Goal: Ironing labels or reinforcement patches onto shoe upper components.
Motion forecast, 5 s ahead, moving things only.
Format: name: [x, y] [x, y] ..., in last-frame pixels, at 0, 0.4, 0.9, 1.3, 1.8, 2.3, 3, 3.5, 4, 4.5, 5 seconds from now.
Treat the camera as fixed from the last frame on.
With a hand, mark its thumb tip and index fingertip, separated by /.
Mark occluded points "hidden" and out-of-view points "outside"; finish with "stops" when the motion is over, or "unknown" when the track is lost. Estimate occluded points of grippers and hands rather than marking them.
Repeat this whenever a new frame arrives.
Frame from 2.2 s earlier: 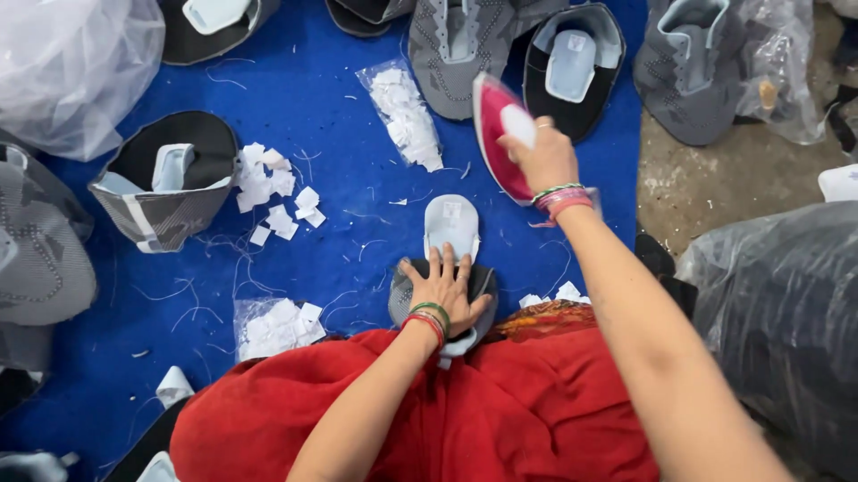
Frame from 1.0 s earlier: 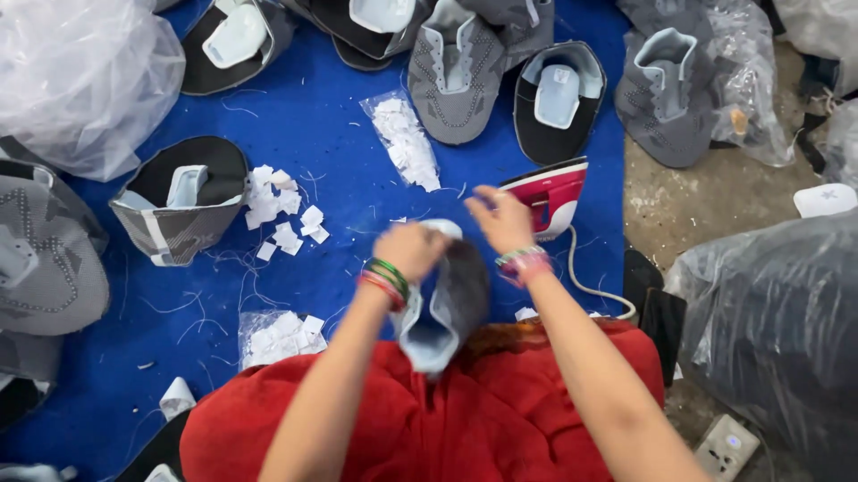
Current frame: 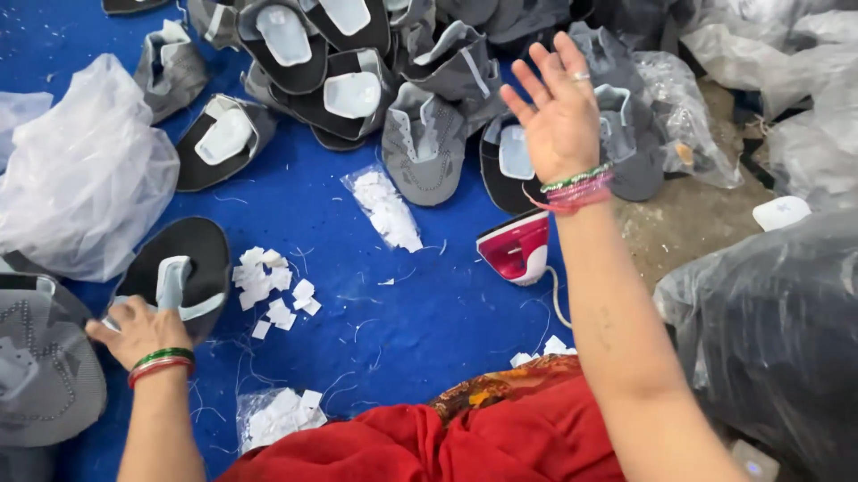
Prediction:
grey shoe upper with pale tongue: [172, 281] [353, 285] [429, 248] [435, 241] [430, 280] [418, 280] [430, 323] [434, 318] [417, 320] [415, 323] [417, 332]
small white label: hidden hidden hidden hidden hidden hidden hidden hidden [391, 241] [424, 266] [423, 268]
left hand: [174, 322]/[166, 308] [302, 253]/[322, 245] [402, 249]/[380, 231] [431, 282]/[423, 244] [421, 293]/[412, 256] [414, 291]/[409, 263] [407, 253]/[400, 246] [401, 236]/[402, 237] [388, 235]/[387, 232] [421, 266]/[420, 266] [419, 265]/[422, 260]
right hand: [526, 87]/[527, 60] [383, 353]/[403, 274] [498, 223]/[455, 214] [474, 255]/[462, 234] [461, 264]/[425, 245] [470, 229]/[426, 249] [422, 369]/[408, 337] [411, 357]/[403, 332] [425, 329]/[422, 306] [422, 335]/[437, 283] [422, 342]/[434, 273]

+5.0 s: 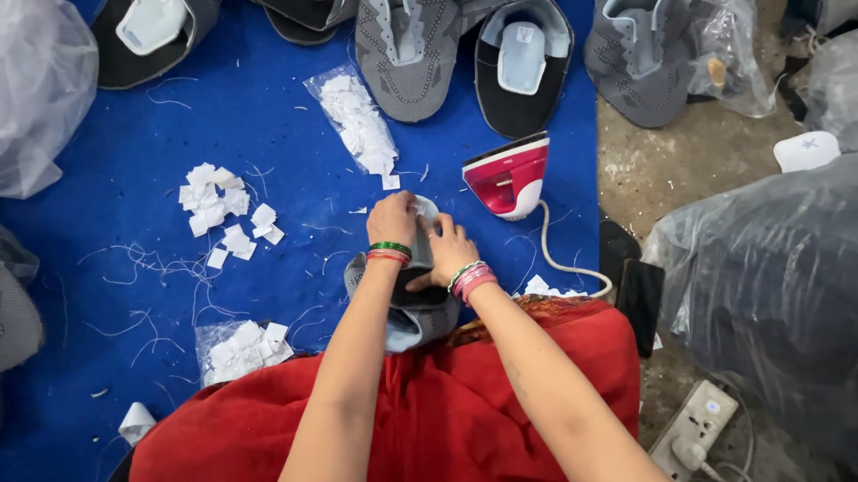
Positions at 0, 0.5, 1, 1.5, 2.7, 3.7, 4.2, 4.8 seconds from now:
pink and white electric iron: [509, 177] [509, 177] [509, 177] [453, 196] [463, 225] [479, 141] [537, 189] [546, 194]
left hand: [409, 205]/[413, 199] [398, 245]/[407, 218] [395, 249]/[405, 216] [397, 249]/[408, 218] [462, 319]/[426, 260] stops
right hand: [411, 290]/[426, 215] [416, 290]/[420, 214] [487, 225]/[518, 220] [433, 195]/[467, 175] [434, 233]/[455, 211] [456, 150]/[492, 138] [538, 203]/[547, 201] [430, 221]/[432, 210]

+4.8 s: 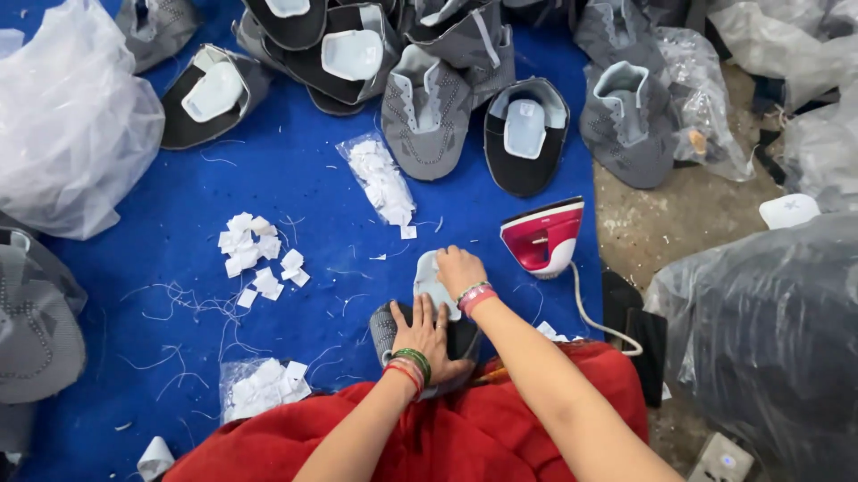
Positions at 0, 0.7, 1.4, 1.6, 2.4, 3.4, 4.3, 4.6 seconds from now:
grey shoe upper with pale tongue: [429, 332] [536, 22] hidden hidden hidden hidden hidden hidden
grey shoe upper with pale tongue: outside outside outside [126, 451] [451, 263] [456, 358] [441, 308] [433, 314]
left hand: [471, 366]/[440, 302] [258, 282]/[230, 250] [74, 423]/[51, 417] [134, 396]/[122, 383] [439, 273]/[411, 229] [426, 329]/[448, 305] [445, 304]/[444, 283] [431, 316]/[434, 294]
right hand: [441, 271]/[442, 260] [544, 83]/[549, 80] [451, 332]/[444, 332] [426, 354]/[420, 348] [503, 244]/[473, 240] [462, 303]/[447, 275] [491, 320]/[488, 313] [537, 325]/[544, 308]

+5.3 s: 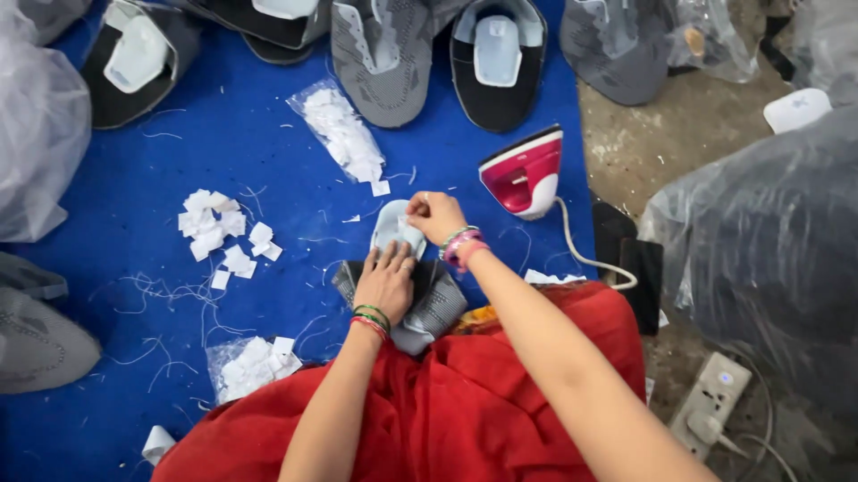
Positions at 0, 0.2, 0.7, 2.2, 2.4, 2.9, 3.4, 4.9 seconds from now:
pink and white electric iron: [524, 174] [524, 174] [524, 174] [433, 203] [429, 207] [415, 223] [433, 236] [485, 158]
left hand: [407, 278]/[409, 255] [405, 259]/[401, 237] [404, 249]/[395, 219] [415, 256]/[396, 225] [439, 297]/[408, 257] [447, 310]/[412, 261] stops
right hand: [410, 222]/[410, 215] [404, 211]/[405, 205] [409, 212]/[410, 206] [411, 225]/[426, 197] [407, 225]/[424, 200] [399, 223]/[419, 200] [422, 240]/[438, 213] [497, 176]/[517, 164]

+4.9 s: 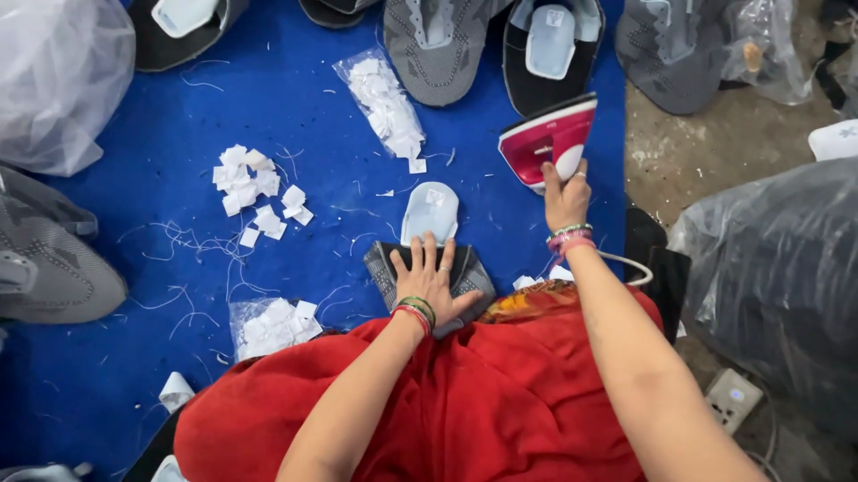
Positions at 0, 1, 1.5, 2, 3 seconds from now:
grey shoe upper with pale tongue: [430, 268] [432, 260] [474, 188] hidden hidden
grey shoe upper with pale tongue: [51, 265] [51, 265] [51, 265] [51, 265] [397, 154]
small white label: [434, 197] [459, 148] [481, 105] hidden hidden
left hand: [480, 295]/[449, 238] [428, 232]/[433, 217] [443, 299]/[447, 289] [187, 247]/[162, 229] [380, 243]/[390, 209]
right hand: [544, 166]/[565, 156] [475, 179]/[477, 171] [519, 181]/[505, 159] outside [432, 215]/[410, 180]

